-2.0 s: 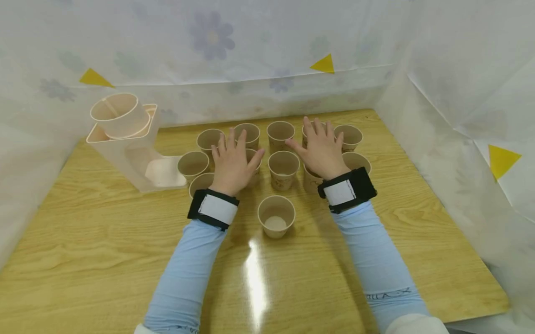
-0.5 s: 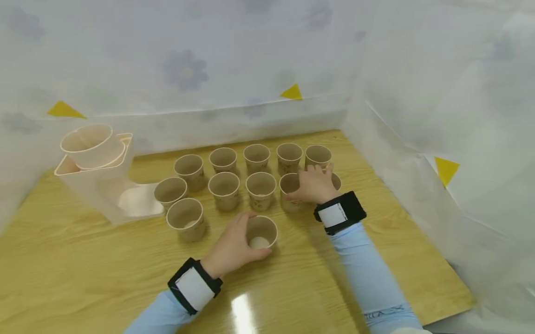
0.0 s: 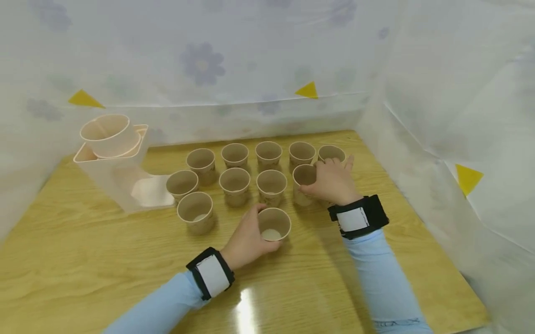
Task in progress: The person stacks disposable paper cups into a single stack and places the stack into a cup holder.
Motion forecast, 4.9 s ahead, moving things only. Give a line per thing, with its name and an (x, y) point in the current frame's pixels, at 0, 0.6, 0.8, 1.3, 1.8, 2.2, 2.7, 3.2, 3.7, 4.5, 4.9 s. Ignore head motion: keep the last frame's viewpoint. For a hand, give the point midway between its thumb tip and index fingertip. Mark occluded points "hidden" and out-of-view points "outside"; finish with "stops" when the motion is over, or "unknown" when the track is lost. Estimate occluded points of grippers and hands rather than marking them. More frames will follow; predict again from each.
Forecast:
brown paper cup: (304, 185) (289, 185) (280, 197) (275, 206) (274, 209) (271, 215) (268, 219) stops
brown paper cup: (336, 186) (336, 186) (336, 186) (336, 186) (336, 186) (336, 186) (336, 186) (336, 186) (328, 189) (323, 187) (304, 179)
right hand: (310, 178) (295, 179) (284, 191) (280, 201) (279, 207) (276, 212) (272, 220) (270, 219) (333, 174) (328, 182) (311, 175)

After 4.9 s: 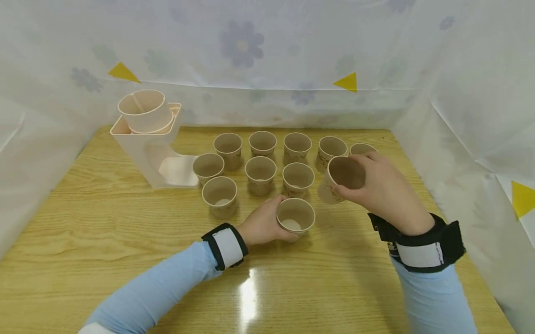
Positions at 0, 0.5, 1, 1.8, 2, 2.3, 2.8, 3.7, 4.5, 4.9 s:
brown paper cup: (342, 179) (308, 197) (300, 205) (295, 211) (293, 212) (293, 214) (293, 214) (295, 216) (297, 220) hidden
brown paper cup: (298, 180) (298, 180) (298, 180) (298, 180) (298, 180) (298, 180) (298, 180) (296, 178) (305, 188) (302, 197)
right hand: (344, 174) (311, 192) (300, 203) (297, 209) (296, 212) (294, 214) (292, 215) (300, 174) (310, 181) (305, 193)

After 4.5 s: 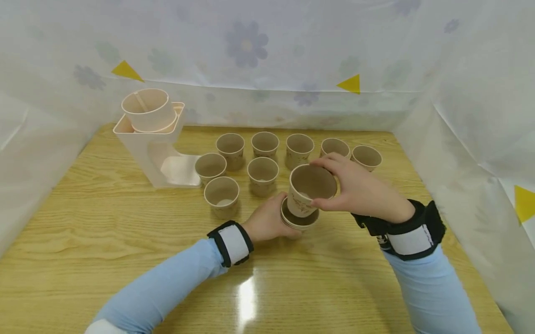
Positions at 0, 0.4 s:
right hand: (313, 183) (308, 194)

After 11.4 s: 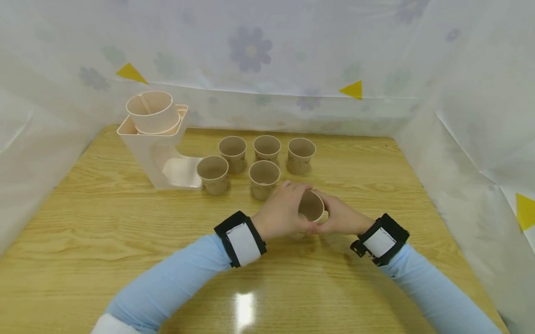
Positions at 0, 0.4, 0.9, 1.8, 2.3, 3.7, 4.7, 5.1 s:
brown paper cup: (264, 179) (264, 179) (268, 177) (267, 180) (269, 175) (310, 193) (309, 206) (304, 208)
left hand: (317, 206) (317, 205) (276, 170) (270, 168) (272, 164) (316, 185) (313, 199) (242, 158)

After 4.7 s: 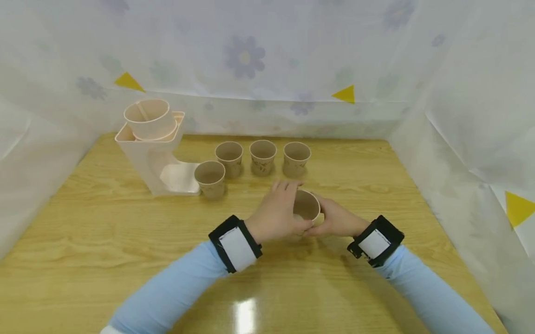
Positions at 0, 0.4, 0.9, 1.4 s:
left hand: (309, 200) (238, 162) (225, 171) (219, 169)

